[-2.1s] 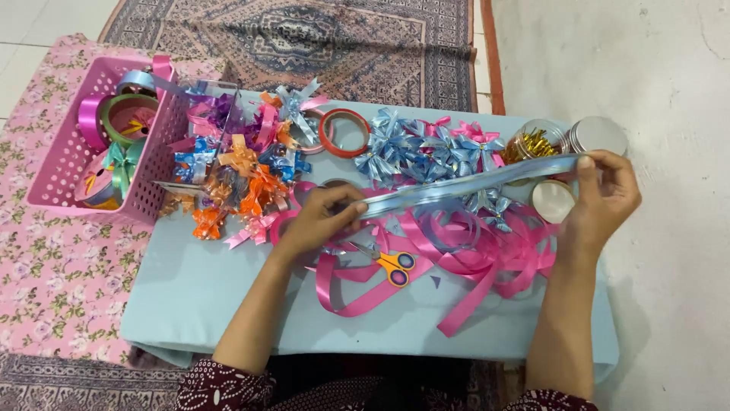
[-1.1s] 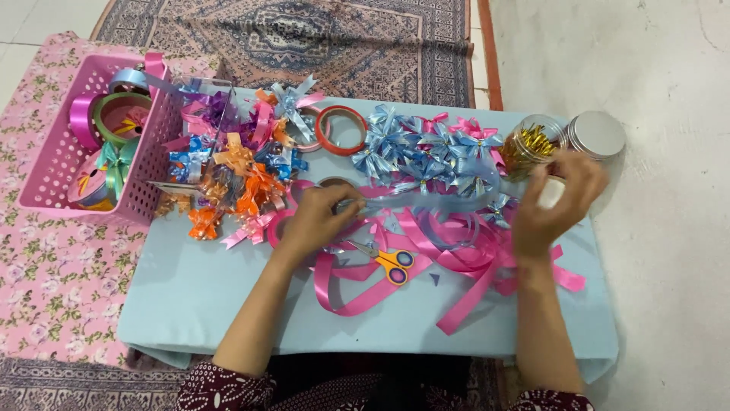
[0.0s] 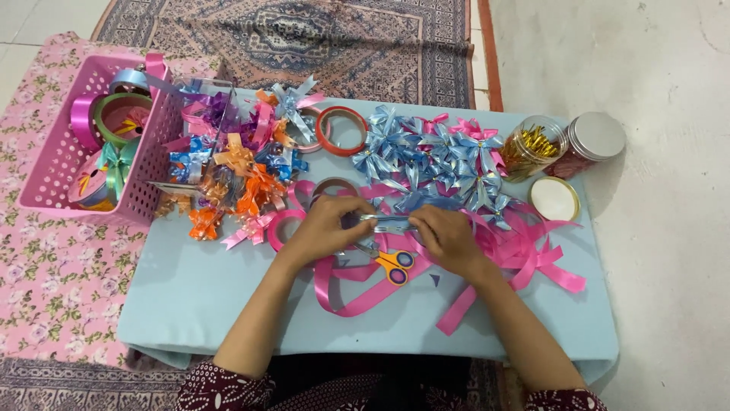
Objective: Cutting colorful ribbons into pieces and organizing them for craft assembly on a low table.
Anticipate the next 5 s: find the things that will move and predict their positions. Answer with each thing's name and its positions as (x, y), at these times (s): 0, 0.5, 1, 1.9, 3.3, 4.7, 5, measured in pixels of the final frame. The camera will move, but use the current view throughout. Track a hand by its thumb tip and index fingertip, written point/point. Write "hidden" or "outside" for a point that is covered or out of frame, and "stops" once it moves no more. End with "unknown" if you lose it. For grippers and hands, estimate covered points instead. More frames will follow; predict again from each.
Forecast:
orange-handled scissors: (390, 264) (390, 264) (390, 264) (390, 264) (389, 247) (380, 262) (382, 266)
light blue ribbon strip: (392, 224) (392, 222) (391, 222) (401, 196) (408, 192) (433, 211) (433, 211)
left hand: (374, 227)/(375, 220) (372, 226)/(372, 221) (371, 225)/(370, 221) (361, 206)/(364, 203) (371, 205)/(371, 206) (351, 189)/(354, 192) (352, 190)/(355, 191)
right hand: (415, 217)/(409, 222) (415, 214)/(411, 221) (416, 212)/(412, 219) (399, 253)/(396, 254) (387, 263)/(381, 226) (388, 276)/(383, 261) (397, 248)/(389, 233)

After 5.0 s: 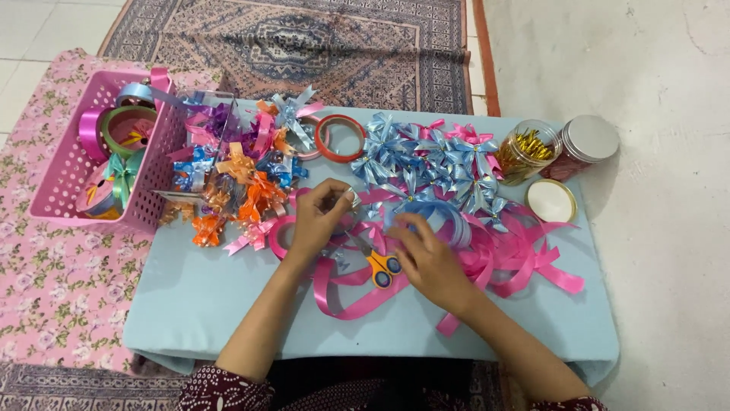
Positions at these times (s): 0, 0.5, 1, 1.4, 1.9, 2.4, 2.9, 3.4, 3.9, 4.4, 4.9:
light blue ribbon strip: (431, 213) (420, 207) (384, 224) (374, 217) (385, 219) (380, 226) (380, 237) (382, 237) (379, 240) (377, 227) (374, 235)
left hand: (351, 194)/(353, 195) (344, 191)/(339, 186) (354, 196)/(365, 193) (376, 221)/(375, 209) (385, 229)/(386, 222) (382, 234)/(386, 207) (369, 211)/(384, 196) (346, 213)/(364, 209) (349, 199)/(348, 196) (352, 208)/(350, 214) (360, 216)/(353, 214)
right hand: (396, 251)/(387, 236) (404, 223)/(405, 224) (387, 255)/(391, 246) (376, 237)/(386, 237) (395, 215)/(398, 200) (394, 220)/(392, 215) (395, 219)/(393, 214) (402, 217)/(398, 215) (396, 221)/(392, 216) (391, 226)/(392, 222) (391, 220)/(389, 214)

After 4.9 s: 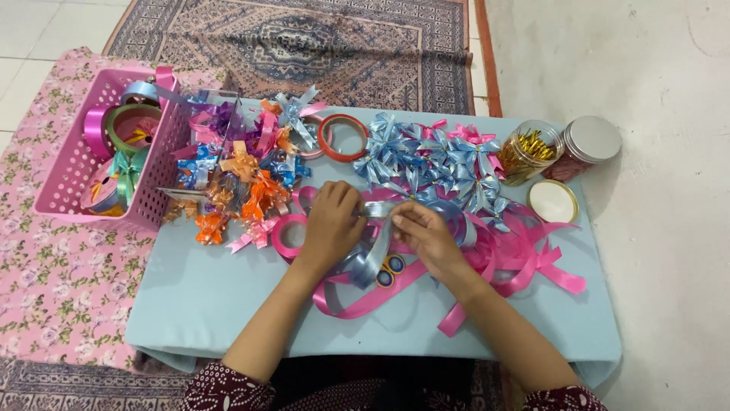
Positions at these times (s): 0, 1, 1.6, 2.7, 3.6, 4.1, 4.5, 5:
light blue ribbon strip: (378, 234) (374, 241) (372, 244) (377, 243) (418, 212) (444, 201) (465, 199) (472, 202)
left hand: (364, 215)/(357, 213) (382, 227)/(381, 218) (383, 229)/(384, 216) (388, 227)/(389, 222) (382, 236)/(382, 232) (379, 236)/(382, 236) (379, 235)/(384, 234) (376, 243)/(374, 247)
right hand: (394, 220)/(392, 214) (396, 220)/(396, 215) (394, 222)/(398, 210) (399, 215)/(394, 211) (457, 191)/(454, 191) (519, 168)/(519, 168) (564, 164)/(564, 159) (574, 161)/(576, 158)

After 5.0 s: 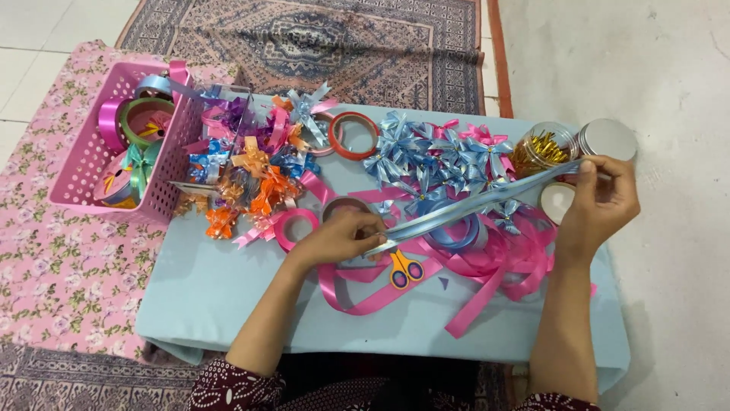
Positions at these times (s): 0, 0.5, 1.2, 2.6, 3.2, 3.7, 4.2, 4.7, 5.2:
light blue ribbon strip: (479, 201) (489, 197) (493, 188) (468, 203) (471, 188) (471, 187) (408, 225) (404, 222) (405, 220)
left hand: (381, 241)/(379, 245) (381, 230)/(383, 233) (375, 218)/(377, 220) (388, 236)/(392, 247) (376, 214)/(375, 226) (372, 211)/(379, 215) (390, 226)/(397, 226) (386, 227)/(390, 226) (379, 222)/(383, 219)
right hand: (585, 161)/(587, 158) (610, 162)/(611, 163) (624, 165)/(624, 161) (548, 176)/(548, 170) (569, 166)/(570, 162) (574, 165)/(575, 160) (423, 216)/(427, 205) (424, 225)/(421, 224) (432, 222)/(427, 223)

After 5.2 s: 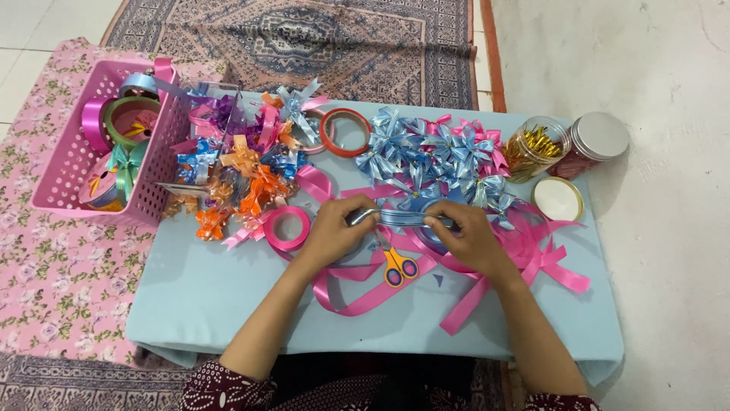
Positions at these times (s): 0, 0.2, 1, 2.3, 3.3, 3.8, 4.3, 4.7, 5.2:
light blue ribbon strip: (401, 218) (402, 219) (424, 206) (423, 201) (424, 201) (425, 202) (427, 201) (427, 202) (452, 201)
left hand: (376, 220)/(380, 218) (377, 222)/(380, 219) (378, 215)/(380, 216) (381, 213)/(380, 213) (381, 212)/(379, 212) (381, 213)/(380, 214) (380, 213)/(379, 213) (381, 214)/(381, 214) (360, 191)/(358, 191)
right hand: (430, 219)/(424, 221) (431, 218)/(424, 223) (400, 268)/(395, 250) (400, 270)/(396, 235) (397, 269)/(392, 234) stops

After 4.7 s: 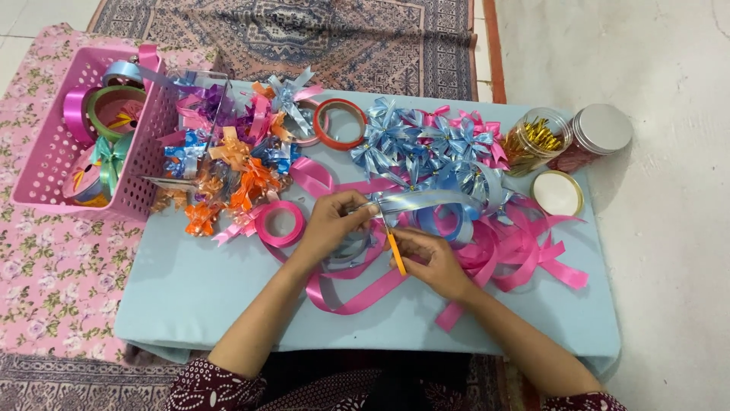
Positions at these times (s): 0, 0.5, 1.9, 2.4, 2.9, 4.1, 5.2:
light blue ribbon strip: (422, 199) (447, 198) (447, 198) (402, 186) (402, 190) (414, 210) (414, 205)
left hand: (374, 210)/(374, 211) (352, 187)/(350, 187) (298, 155)/(282, 166) (379, 197)/(339, 142) (354, 201)/(361, 189) (366, 198)/(361, 196) (387, 215)/(382, 198)
right hand: (392, 264)/(387, 231) (387, 266)/(383, 233) (411, 228)/(409, 212) (413, 213)/(411, 190) (415, 216)/(412, 211) (386, 241)/(385, 233) (397, 237)/(385, 235)

